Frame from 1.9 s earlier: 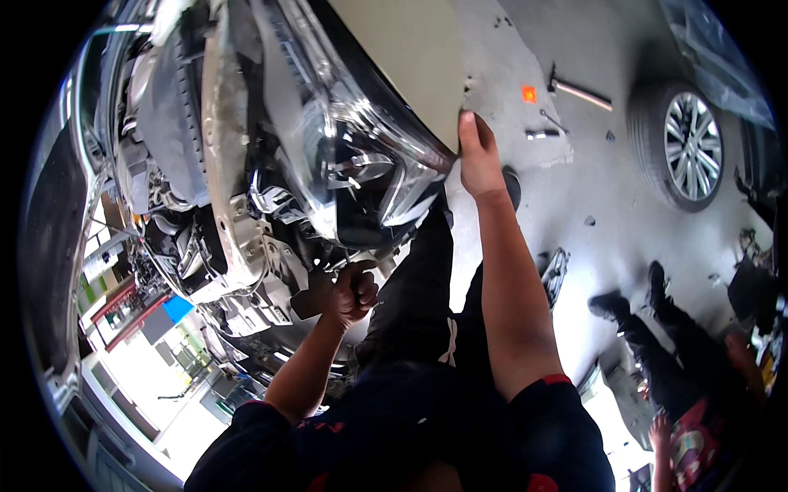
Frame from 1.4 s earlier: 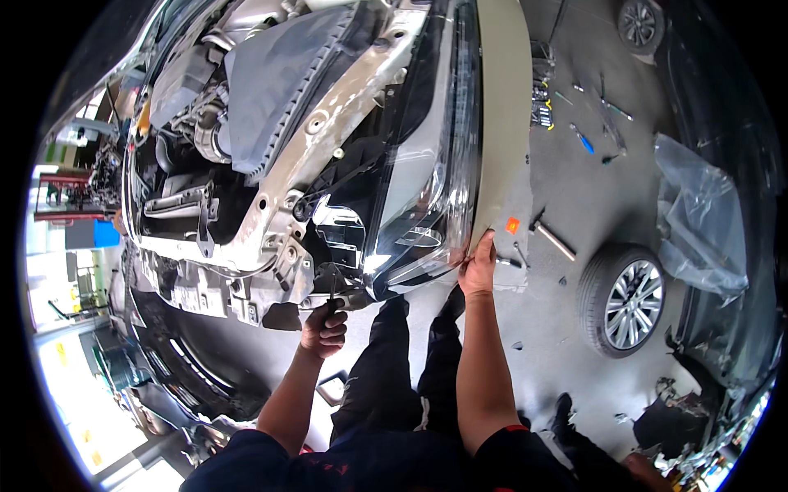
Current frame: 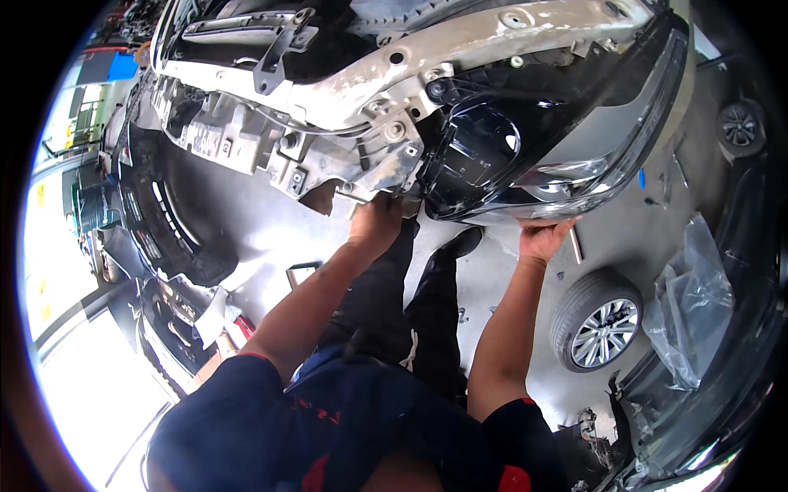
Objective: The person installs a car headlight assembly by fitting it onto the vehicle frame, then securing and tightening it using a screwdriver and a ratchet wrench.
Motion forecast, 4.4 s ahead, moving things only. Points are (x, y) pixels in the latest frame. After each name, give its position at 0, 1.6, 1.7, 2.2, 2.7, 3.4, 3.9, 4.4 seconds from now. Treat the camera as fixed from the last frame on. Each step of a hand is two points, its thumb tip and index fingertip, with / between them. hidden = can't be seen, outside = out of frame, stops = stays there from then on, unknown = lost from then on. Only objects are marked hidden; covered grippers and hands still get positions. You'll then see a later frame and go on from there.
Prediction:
black-handled screwdriver: hidden hidden (398, 200) (397, 192) (395, 184) (393, 176) (398, 179) (386, 203)
left hand: (400, 200)/(391, 200) (396, 210)/(401, 189) (388, 197)/(403, 191) (399, 206)/(407, 194) (379, 189)/(390, 182) (390, 196)/(395, 164) (394, 186)/(405, 169) (386, 190)/(396, 184)

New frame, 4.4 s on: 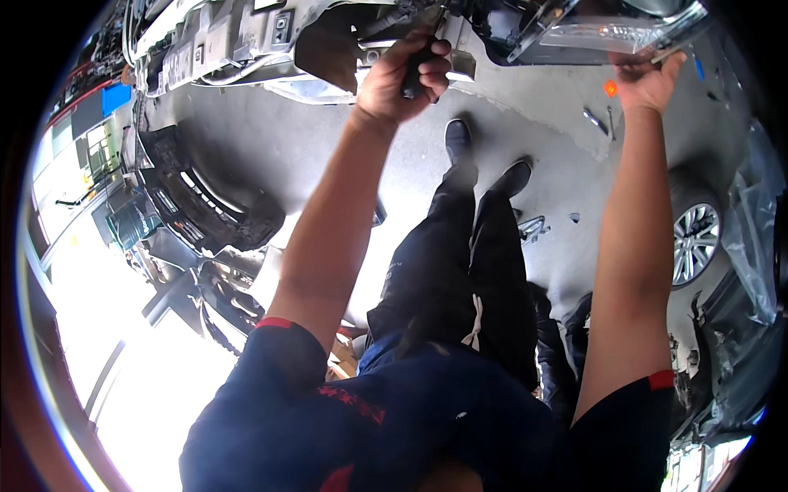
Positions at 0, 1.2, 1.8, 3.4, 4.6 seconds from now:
black-handled screwdriver: (422, 55) (440, 21) (441, 23) (438, 44) (445, 14)
left hand: (417, 37)/(429, 28) (443, 49)/(452, 30) (439, 54)/(436, 27) (431, 52)/(438, 34) (441, 51)/(439, 30)

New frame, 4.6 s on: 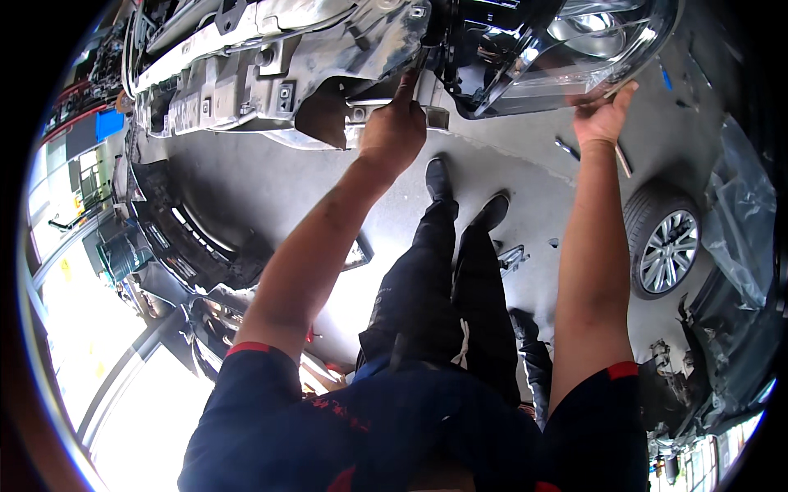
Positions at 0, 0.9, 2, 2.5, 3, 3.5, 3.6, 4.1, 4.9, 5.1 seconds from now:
black-handled screwdriver: (420, 71) (409, 93) (388, 101) (414, 76) (392, 125) (513, 210) (544, 193) (619, 193) (591, 123) (565, 92)
left hand: (417, 108)/(415, 86) (399, 97)/(413, 87) (386, 97)/(406, 85) (415, 100)/(415, 76) (395, 109)/(408, 116) (500, 231)/(500, 230) (534, 224)/(534, 225) (531, 131)/(534, 137) (507, 134)/(506, 132) (510, 137)/(512, 133)
right hand: (636, 87)/(606, 67) (633, 87)/(604, 67) (631, 83)/(602, 69) (639, 87)/(612, 70) (629, 95)/(600, 92) (536, 189)/(515, 185) (553, 190)/(535, 189) (619, 183)/(611, 185) (588, 125)/(589, 127) (567, 96)/(566, 90)

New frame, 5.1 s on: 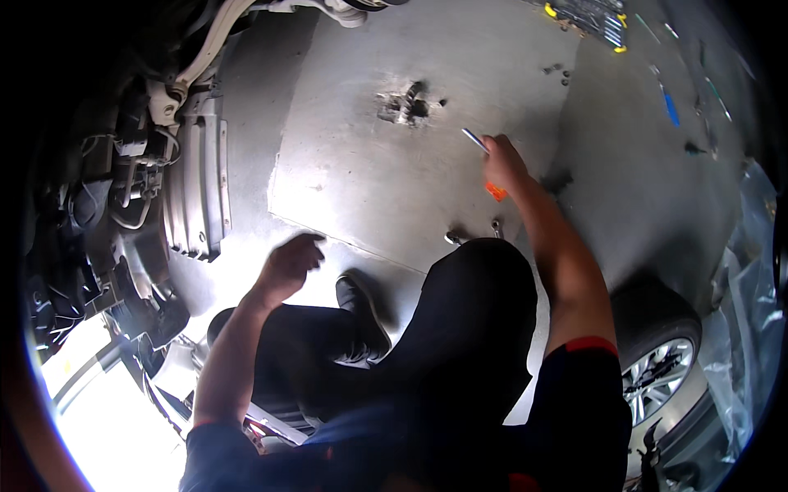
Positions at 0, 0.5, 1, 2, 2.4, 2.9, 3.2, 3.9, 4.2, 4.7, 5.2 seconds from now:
black-handled screwdriver: (483, 145) (442, 106) (449, 118) (434, 118) (434, 119) (421, 120) (428, 119) (534, 171) (502, 275) (493, 259) hidden
left hand: (312, 255)/(324, 244) (312, 323)/(318, 312) (310, 317)/(315, 304) (311, 316)/(315, 304) (313, 316)/(317, 304) (311, 316)/(314, 304) (313, 315)/(317, 302) (305, 293)/(312, 278) (257, 277)/(265, 259) (278, 265)/(288, 250) (188, 273)/(205, 252)
right hand: (485, 153)/(485, 141) (445, 109)/(450, 107) (462, 118)/(457, 111) (425, 120)/(424, 118) (428, 121)/(423, 110) (426, 117)/(420, 113) (431, 117)/(428, 116) (527, 176)/(530, 176) (500, 277)/(506, 266) (486, 261)/(497, 247) (512, 244)/(522, 231)

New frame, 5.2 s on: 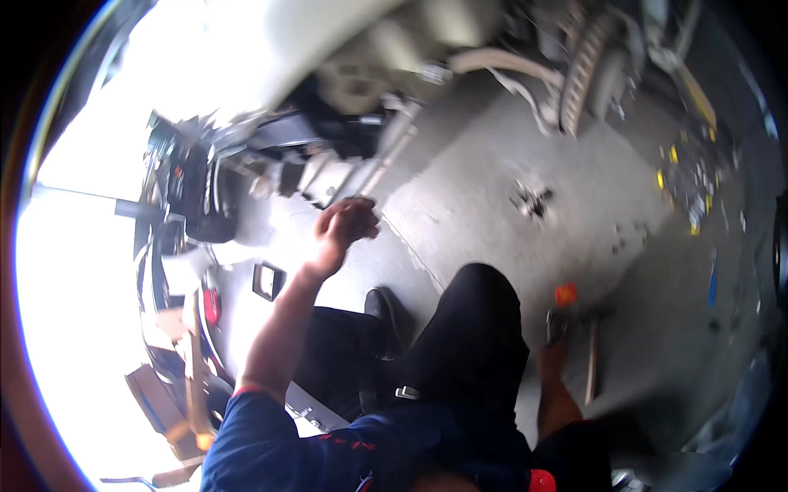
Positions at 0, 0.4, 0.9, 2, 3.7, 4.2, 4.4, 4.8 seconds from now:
left hand: (347, 207)/(367, 204) (407, 151)/(394, 129) unknown
right hand: (542, 340)/(554, 335) (547, 206)/(550, 202) (429, 47)/(426, 29) (407, 102)/(413, 160) (389, 72)/(392, 130) unknown

